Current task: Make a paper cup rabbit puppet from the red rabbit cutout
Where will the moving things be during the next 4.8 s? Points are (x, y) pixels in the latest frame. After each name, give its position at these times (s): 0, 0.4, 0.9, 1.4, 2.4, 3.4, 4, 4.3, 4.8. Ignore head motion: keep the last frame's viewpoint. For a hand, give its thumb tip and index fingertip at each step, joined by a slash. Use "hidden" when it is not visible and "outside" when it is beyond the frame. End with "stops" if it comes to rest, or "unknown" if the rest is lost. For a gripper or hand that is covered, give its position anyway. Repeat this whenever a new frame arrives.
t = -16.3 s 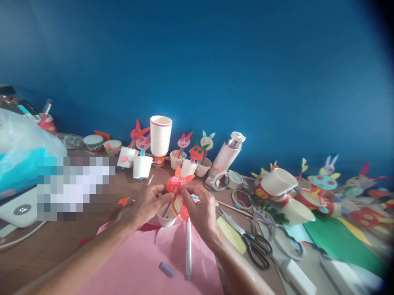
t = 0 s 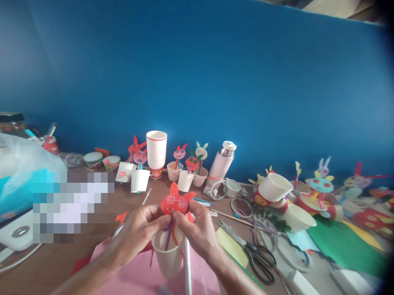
right hand: (176, 212)/(173, 214) (174, 212)/(172, 214) (171, 212)/(169, 214) (171, 212)/(170, 215) (172, 211)/(171, 211) (177, 204)/(174, 212) (177, 206)/(174, 209) (177, 204)/(175, 208) (173, 208)/(172, 207)

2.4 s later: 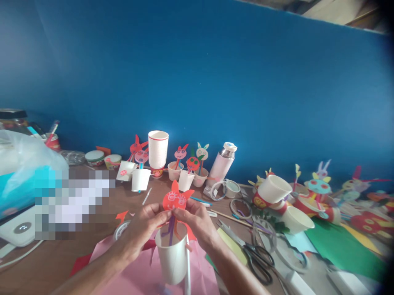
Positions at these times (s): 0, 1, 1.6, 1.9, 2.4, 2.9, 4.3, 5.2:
red paper rabbit cutout: (176, 201) (175, 202) (177, 202) (176, 201) (174, 201) (176, 200) (187, 187) (178, 203)
white paper cup with purple and orange straws: (173, 256) (172, 252) (174, 255) (172, 251) (172, 251) (172, 253) (171, 240) (164, 230)
left hand: (176, 208)/(178, 209) (178, 211)/(179, 208) (181, 216)/(182, 214) (180, 214)/(179, 211) (178, 215)/(179, 212) (178, 217)/(178, 215) (172, 204)/(171, 208) (168, 199)/(167, 201)
right hand: (174, 210)/(173, 210) (178, 203)/(176, 211) (178, 205)/(175, 208) (178, 203)/(176, 208) (174, 207)/(173, 206) (174, 208)/(172, 207) (190, 192)/(190, 199) (186, 209)/(187, 217)

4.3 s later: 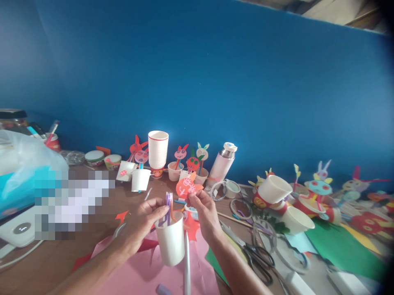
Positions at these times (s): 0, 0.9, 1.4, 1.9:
red paper rabbit cutout: (187, 188) (179, 203) stops
white paper cup with purple and orange straws: (171, 240) (164, 230) (160, 242) (156, 269)
left hand: (172, 205)/(171, 209) (168, 200)/(167, 202) (168, 206)/(171, 207) (172, 229)/(171, 239)
right hand: (190, 193)/(190, 200) (186, 209)/(186, 217) (188, 204)/(188, 212) (181, 215)/(173, 212)

